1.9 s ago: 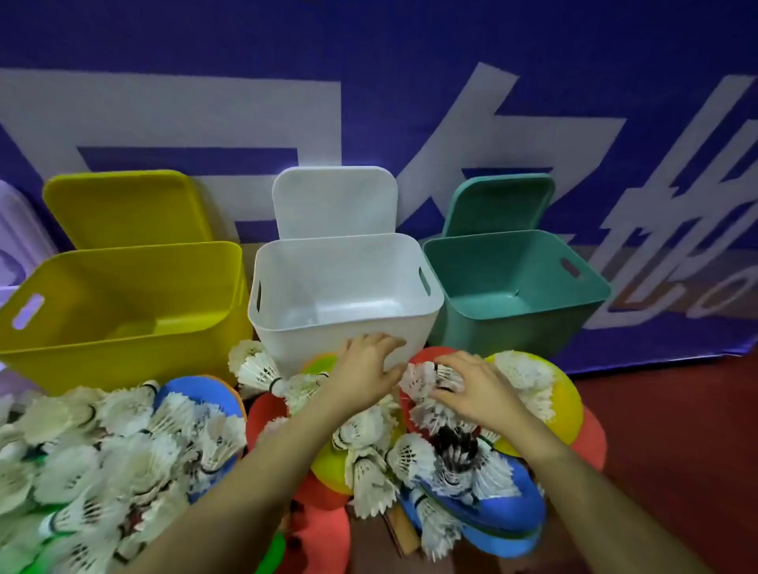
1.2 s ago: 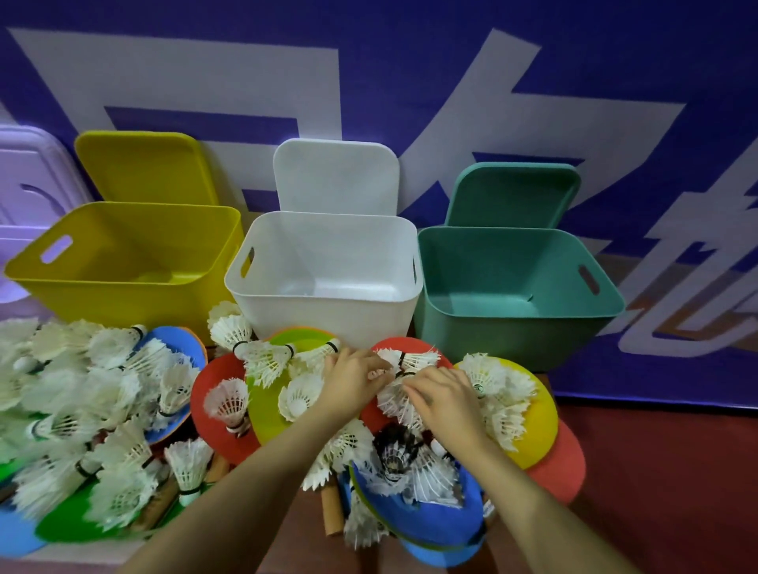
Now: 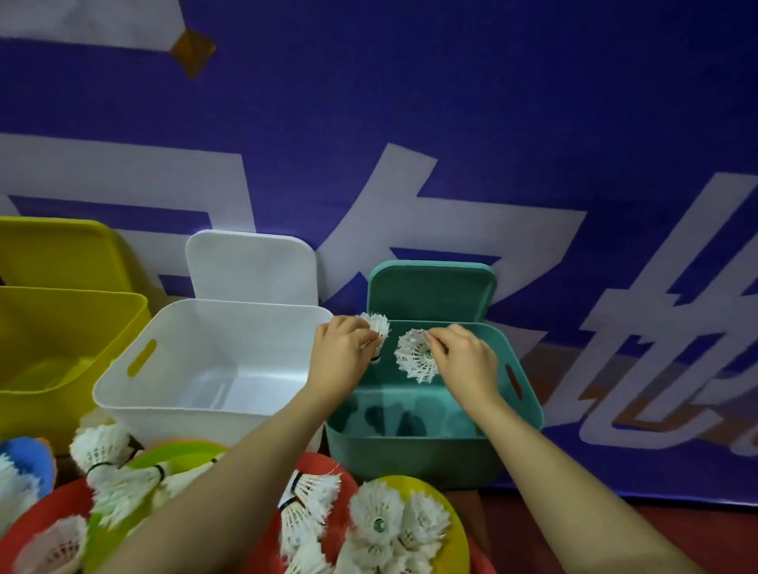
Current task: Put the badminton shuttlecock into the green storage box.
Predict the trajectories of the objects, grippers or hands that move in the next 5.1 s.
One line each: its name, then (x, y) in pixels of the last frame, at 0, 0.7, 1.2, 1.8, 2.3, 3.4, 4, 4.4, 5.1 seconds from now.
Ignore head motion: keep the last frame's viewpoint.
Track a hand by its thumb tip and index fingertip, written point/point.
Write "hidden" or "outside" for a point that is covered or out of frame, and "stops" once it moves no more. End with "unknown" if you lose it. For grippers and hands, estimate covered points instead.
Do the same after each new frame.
white shuttlecock: (374, 331) (404, 403) stops
white shuttlecock: (416, 354) (437, 421) stops
white shuttlecock: (313, 489) (313, 489) (326, 489) (325, 498) (329, 406) hidden hidden hidden hidden
white shuttlecock: (378, 515) (378, 515) (370, 508) (379, 503) (397, 413) hidden hidden hidden hidden
white shuttlecock: (368, 553) (368, 553) (368, 553) (368, 553) (368, 553) (368, 553) (383, 530) (380, 532) (383, 378)
white shuttlecock: (423, 521) (423, 521) (423, 521) (423, 521) (423, 521) (423, 521) (421, 522) (435, 524) (446, 386)
left hand: (376, 343)/(374, 339) (359, 417)/(360, 397) (332, 507)/(322, 466) (335, 501)/(331, 467) (335, 426)/(331, 393) (371, 441)/(364, 404) (403, 549)/(389, 479) (402, 540)/(394, 493) (389, 394)/(385, 354)
right hand: (430, 341)/(429, 337) (417, 423)/(412, 410) (359, 527)/(363, 469) (367, 522)/(374, 467) (387, 431)/(396, 384) (428, 453)/(419, 426) (411, 536)/(411, 481) (425, 532)/(424, 492) (434, 391)/(435, 362)

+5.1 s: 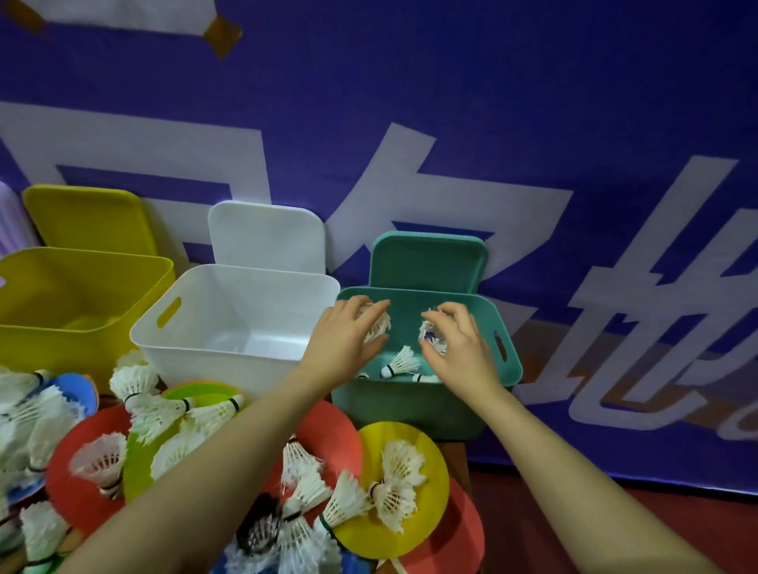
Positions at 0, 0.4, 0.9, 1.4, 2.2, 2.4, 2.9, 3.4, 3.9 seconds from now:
white shuttlecock: (343, 502) (343, 502) (343, 502) (343, 502) (353, 442) (363, 400) (380, 310) (365, 355) (365, 355)
white shuttlecock: (392, 503) (392, 503) (392, 503) (390, 499) (392, 479) (402, 436) (424, 327) hidden hidden
left hand: (382, 340)/(381, 306) (383, 305)/(379, 270) (363, 363)/(362, 340) (352, 478)/(350, 447) (343, 454)/(340, 452) (348, 414)/(346, 411) (376, 310)/(371, 310) (375, 325)/(372, 301) (340, 387)/(339, 370)
right hand: (422, 338)/(424, 315) (426, 316)/(433, 284) (415, 368)/(410, 350) (375, 496)/(392, 457) (384, 489)/(386, 464) (395, 449)/(397, 422) (419, 328)/(423, 304) (419, 325)/(420, 300) (393, 399)/(393, 379)

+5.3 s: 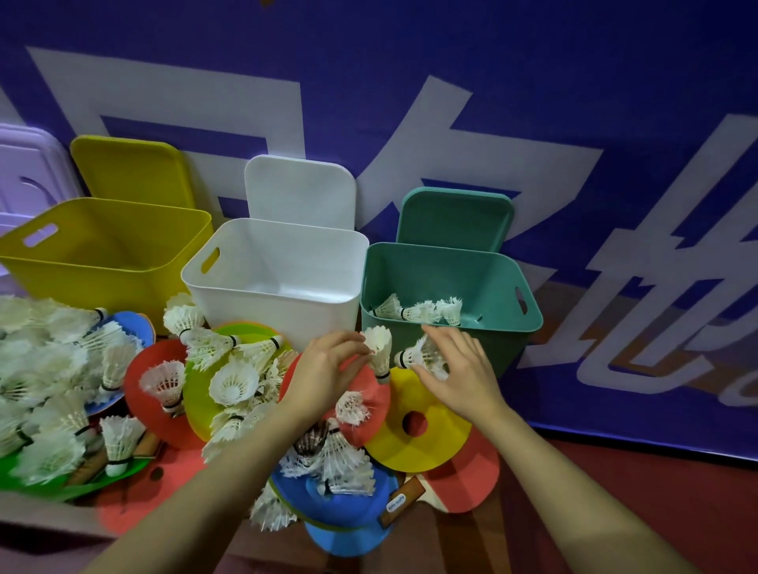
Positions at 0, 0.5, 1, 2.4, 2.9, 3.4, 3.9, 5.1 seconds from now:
white shuttlecock: (378, 350) (411, 266) (400, 286) hidden hidden hidden hidden hidden
white shuttlecock: (420, 356) (448, 273) (448, 284) hidden hidden hidden hidden hidden
black shuttlecock: (310, 438) (310, 438) hidden (314, 434) (301, 398) (307, 368) (377, 269) (383, 296)
white shuttlecock: (352, 408) (352, 408) (352, 408) (339, 398) (346, 402) (349, 385) (425, 286) hidden
left hand: (370, 355)/(367, 355) (406, 270)/(401, 269) (395, 259)/(397, 256) (315, 453)/(326, 405) (304, 402)/(306, 371) (305, 371)/(307, 345) (382, 273)/(384, 251) (323, 317)/(326, 303)
right hand: (415, 361)/(423, 328) (443, 274)/(454, 246) (444, 267)/(452, 240) (341, 402)/(348, 383) (335, 394)/(362, 380) (342, 393)/(348, 374) (419, 295)/(422, 275) (371, 327)/(370, 313)

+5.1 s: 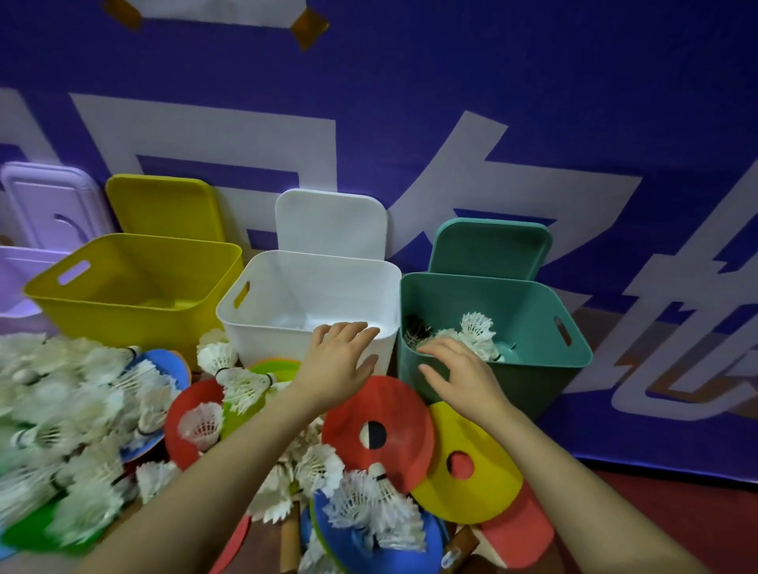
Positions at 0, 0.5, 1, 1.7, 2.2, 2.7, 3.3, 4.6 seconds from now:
white shuttlecock: hidden hidden hidden (284, 426) (303, 389) (424, 291) hidden hidden
white shuttlecock: (320, 469) (311, 465) (327, 438) (337, 459) (355, 425) (464, 317) hidden hidden
left hand: (374, 357)/(371, 341) (279, 439)/(278, 396) (300, 438)/(298, 383) (290, 434)/(294, 403) (313, 394)/(314, 363) (428, 296)/(425, 270) (423, 319)/(420, 295) (254, 378)/(255, 384)
right hand: (421, 365)/(417, 350) (285, 471)/(320, 413) (329, 432)/(334, 403) (340, 464)/(337, 425) (355, 431)/(359, 409) (462, 321)/(468, 307) (470, 326)/(471, 314) (286, 396)/(295, 377)

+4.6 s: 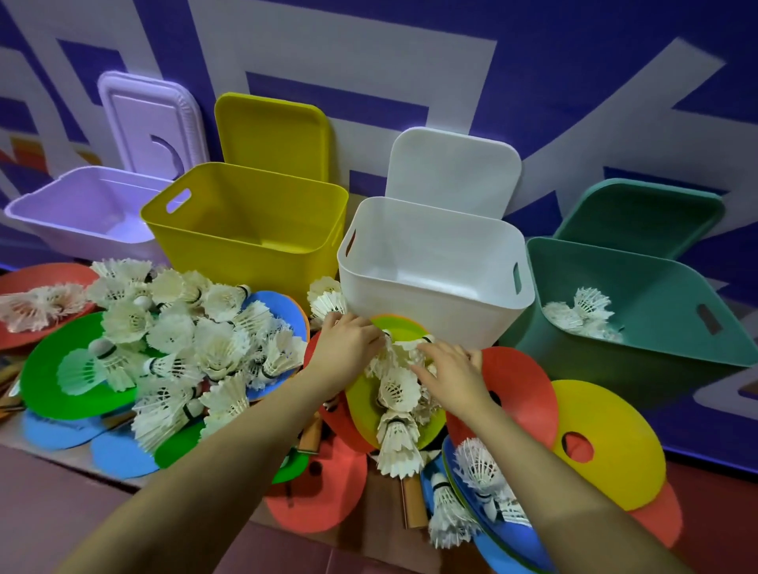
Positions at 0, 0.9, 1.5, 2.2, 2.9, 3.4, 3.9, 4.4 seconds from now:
white shuttlecock: (379, 353) (428, 303) (607, 281) hidden hidden hidden hidden hidden
white shuttlecock: (411, 352) (468, 328) (636, 295) hidden hidden hidden hidden hidden
white shuttlecock: (332, 377) (332, 377) (332, 377) (332, 377) (332, 377) (331, 375) (334, 367) (426, 291)
white shuttlecock: (399, 388) (399, 388) (399, 388) (399, 388) (399, 388) (388, 389) (391, 371) (492, 306)
left hand: (384, 336)/(379, 341) (432, 288)/(430, 278) (622, 257)/(610, 255) (570, 294)/(562, 276) (403, 329)/(398, 319) (349, 372)/(353, 340) (344, 386)/(349, 339) (436, 306)/(434, 268)
right hand: (412, 357)/(416, 338) (490, 310)/(484, 304) (667, 286)/(659, 280) (629, 303)/(620, 291) (436, 345)/(437, 324) (377, 395)/(385, 352) (383, 381)/(397, 341) (478, 314)/(491, 279)

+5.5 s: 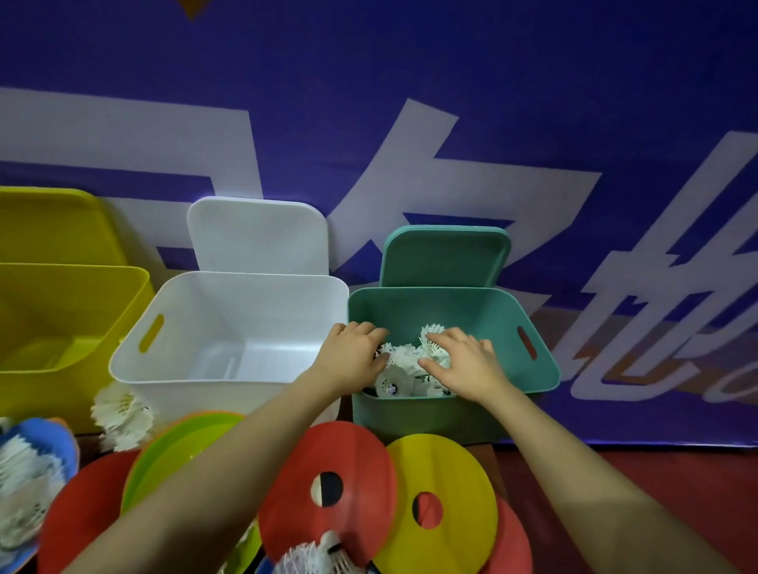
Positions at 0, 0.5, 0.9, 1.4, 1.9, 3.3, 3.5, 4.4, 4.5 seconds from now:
white shuttlecock: (218, 475) (218, 475) (218, 475) (229, 461) (199, 429) hidden hidden hidden hidden
white shuttlecock: (254, 477) (254, 477) (254, 477) (258, 470) (248, 441) hidden hidden hidden hidden
left hand: (389, 348)/(388, 327) (283, 379)/(288, 356) (204, 455)/(209, 419) (226, 467)/(223, 426) (188, 446)/(179, 404) (377, 367)/(375, 332) (359, 391)/(356, 354) outside/(320, 526) outside/(313, 527)
right hand: (419, 354)/(426, 329) (331, 378)/(338, 356) (225, 470)/(244, 438) (222, 483)/(244, 439) (204, 459)/(227, 422) (426, 367)/(427, 343) (414, 386)/(411, 363) outside/(329, 525) outside/(329, 526)

